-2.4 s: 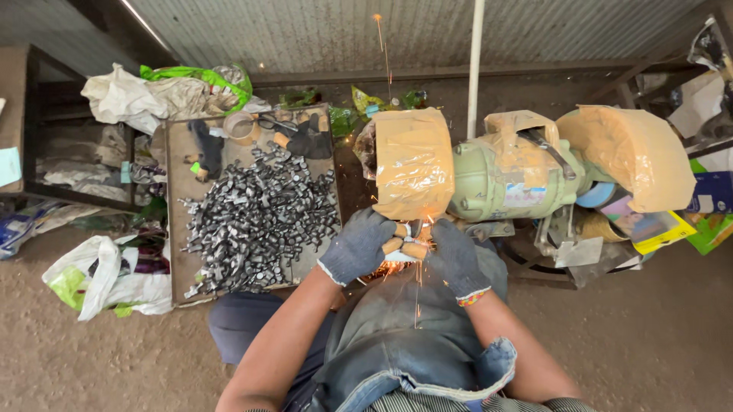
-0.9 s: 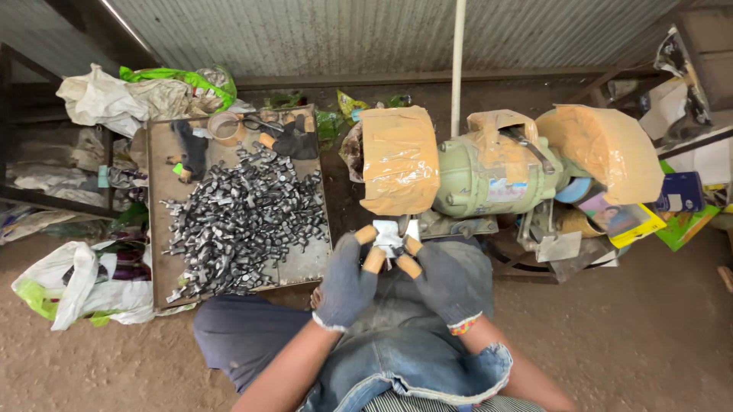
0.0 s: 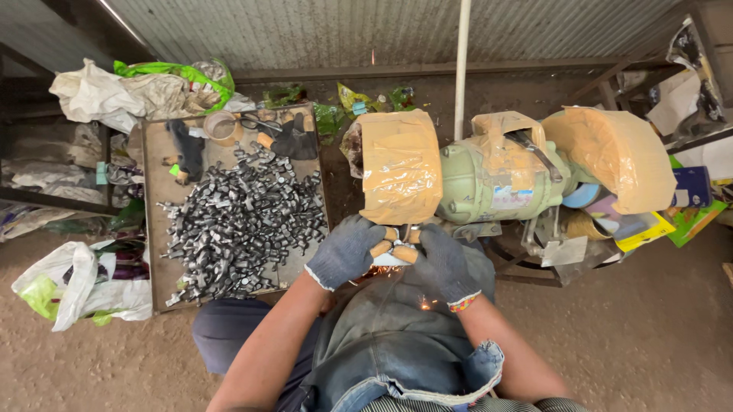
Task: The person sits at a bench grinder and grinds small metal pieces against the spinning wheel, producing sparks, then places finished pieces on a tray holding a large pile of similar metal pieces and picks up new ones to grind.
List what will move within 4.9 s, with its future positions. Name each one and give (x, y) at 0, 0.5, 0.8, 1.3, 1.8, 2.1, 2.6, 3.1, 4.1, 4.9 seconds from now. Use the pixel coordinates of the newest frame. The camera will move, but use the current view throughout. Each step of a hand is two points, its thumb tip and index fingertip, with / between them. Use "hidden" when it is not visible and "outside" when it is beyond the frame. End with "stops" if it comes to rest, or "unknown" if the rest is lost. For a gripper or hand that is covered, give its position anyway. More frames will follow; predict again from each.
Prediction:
small metal piece: (399, 243) (389, 268) (386, 290) hidden hidden hidden hidden hidden hidden hidden
small metal piece: hidden hidden hidden hidden (409, 266) (406, 251) (405, 244) (394, 245) hidden hidden
left hand: (383, 246)/(385, 237) (382, 273)/(383, 258) (350, 297)/(346, 287) (311, 283)/(295, 268) (401, 274)/(390, 246) (398, 256)/(396, 239) (398, 257)/(395, 240) (382, 248)/(383, 238) (264, 292)/(265, 285) (394, 263)/(385, 236)
right hand: (398, 254)/(403, 239) (395, 271)/(410, 252) (395, 299)/(400, 282) (383, 313)/(388, 291) (413, 278)/(423, 266) (407, 261)/(413, 246) (412, 257)/(413, 241) (398, 261)/(397, 247) (387, 305)/(395, 290) (403, 269)/(412, 255)

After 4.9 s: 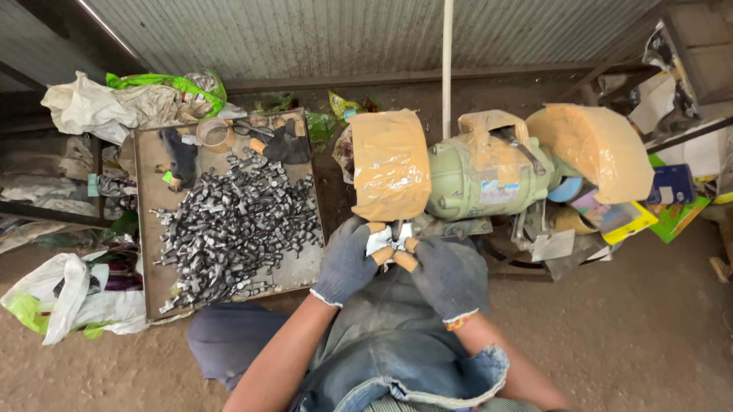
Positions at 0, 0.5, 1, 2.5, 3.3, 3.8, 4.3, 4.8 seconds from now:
small metal piece: (397, 246) (398, 237) (387, 235) hidden hidden hidden hidden hidden
small metal piece: hidden hidden hidden (374, 293) (395, 240) (380, 236) (378, 283) hidden
left hand: (389, 249)/(380, 224) (391, 245)/(389, 231) (376, 238)/(379, 228) (365, 290)/(363, 274) (386, 248)/(384, 236) (372, 243)/(374, 231) (327, 299)/(328, 293) (262, 295)/(269, 291)
right hand: (397, 254)/(406, 241) (400, 253)/(401, 238) (388, 248)/(403, 234) (373, 305)/(376, 277) (397, 251)/(401, 236) (386, 244)/(401, 235) (385, 291)/(387, 278) (378, 306)/(384, 292)

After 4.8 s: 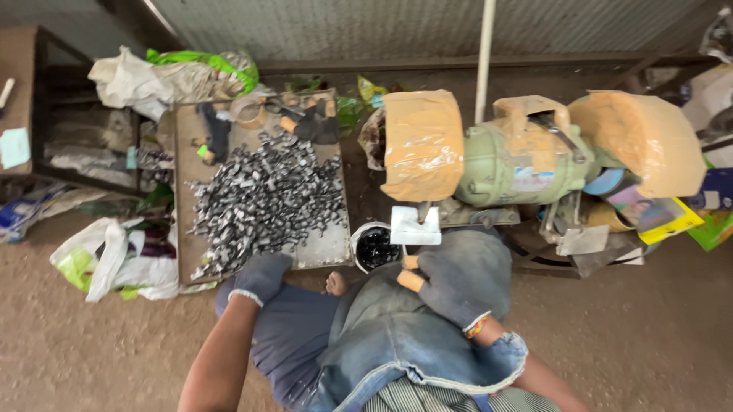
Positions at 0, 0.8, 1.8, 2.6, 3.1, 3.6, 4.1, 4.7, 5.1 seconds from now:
small metal piece: hidden (423, 219) (407, 217) hidden hidden hidden hidden hidden hidden
small metal piece: hidden hidden hidden hidden (410, 237) (421, 218) (412, 216) (395, 257) hidden
left hand: (289, 262)/(296, 260) (416, 223)/(410, 207) (401, 224)/(398, 216) (306, 247)/(313, 237) (400, 242)/(394, 231) (410, 225)/(412, 211) (402, 220)/(404, 210) (342, 264)/(336, 245) (305, 251)/(303, 240)
right hand: (402, 279)/(408, 266) (421, 230)/(430, 218) (412, 223)/(429, 215) (406, 274)/(412, 260) (419, 251)/(425, 235) (422, 230)/(427, 214) (414, 228)/(421, 213) (406, 269)/(409, 255) (401, 285)/(403, 269)

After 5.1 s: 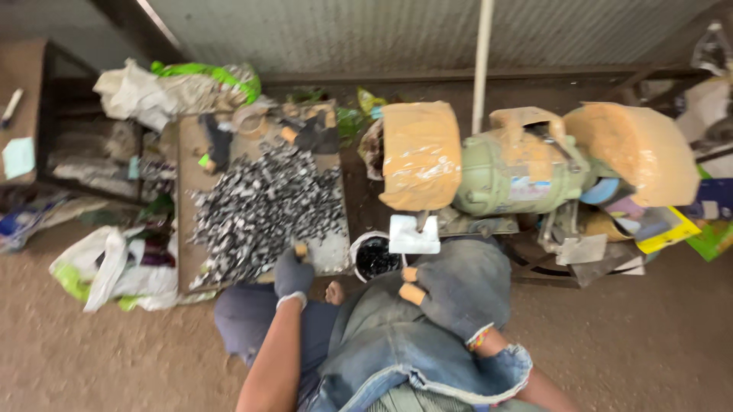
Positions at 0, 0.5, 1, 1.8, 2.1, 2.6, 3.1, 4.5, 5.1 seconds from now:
small metal piece: hidden (418, 240) (416, 225) (413, 263) hidden hidden hidden hidden hidden
small metal piece: hidden hidden hidden hidden hidden (311, 244) (416, 242) (406, 245) hidden
left hand: (306, 258)/(304, 247) (412, 240)/(406, 220) (398, 227)/(401, 219) (398, 276)/(400, 258) (337, 238)/(317, 225) (328, 246)/(311, 225) (411, 245)/(405, 218) (401, 248)/(398, 238) (308, 242)/(299, 230)
right hand: (402, 291)/(404, 275) (424, 254)/(428, 238) (417, 234)/(425, 221) (414, 273)/(422, 256) (407, 279)/(409, 264) (407, 289)/(416, 276) (422, 252)/(429, 239) (410, 245)/(423, 230) (405, 287)/(408, 273)

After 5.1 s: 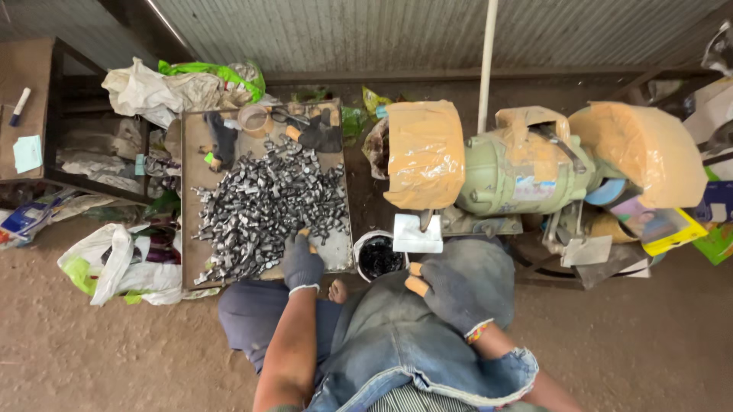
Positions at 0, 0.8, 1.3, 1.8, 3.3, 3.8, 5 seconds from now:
small metal piece: hidden hidden hidden hidden (413, 269) (424, 229) hidden
left hand: (312, 238)/(304, 227) (415, 231)/(412, 212) (418, 234)/(417, 220) (403, 228)/(406, 215) (406, 275)/(393, 235) (417, 233)/(416, 218) (336, 238)/(320, 220)
right hand: (410, 283)/(413, 270) (425, 243)/(433, 229) (431, 250)/(429, 234) (417, 234)/(427, 221) (413, 277)/(415, 253) (423, 240)/(430, 225) (405, 279)/(408, 266)

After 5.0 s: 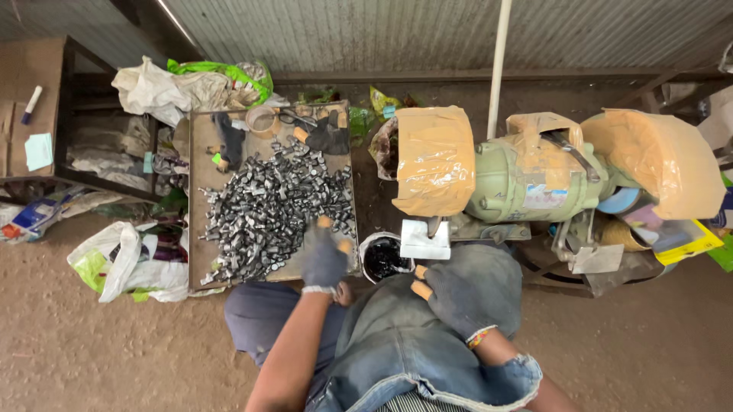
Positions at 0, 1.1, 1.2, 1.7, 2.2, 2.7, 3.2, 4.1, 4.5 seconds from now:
small metal piece: hidden (428, 249) (429, 248) (433, 240) (435, 232) (435, 227) (418, 236) hidden hidden
small metal piece: hidden hidden hidden hidden hidden hidden hidden (344, 255) (420, 253)
left hand: (344, 242)/(327, 224) (420, 250)/(421, 228) (420, 250)/(423, 233) (425, 240)/(424, 223) (430, 237)/(431, 223) (430, 238)/(434, 226) (405, 249)/(402, 235) (354, 262)/(344, 236) (413, 255)/(408, 228)
right hand: (413, 286)/(416, 272) (434, 261)/(444, 251) (433, 262)/(445, 245) (436, 251)/(445, 240) (443, 249)/(447, 237) (441, 231)/(446, 215) (428, 238)/(436, 220) (403, 295)/(403, 283) (427, 261)/(437, 246)

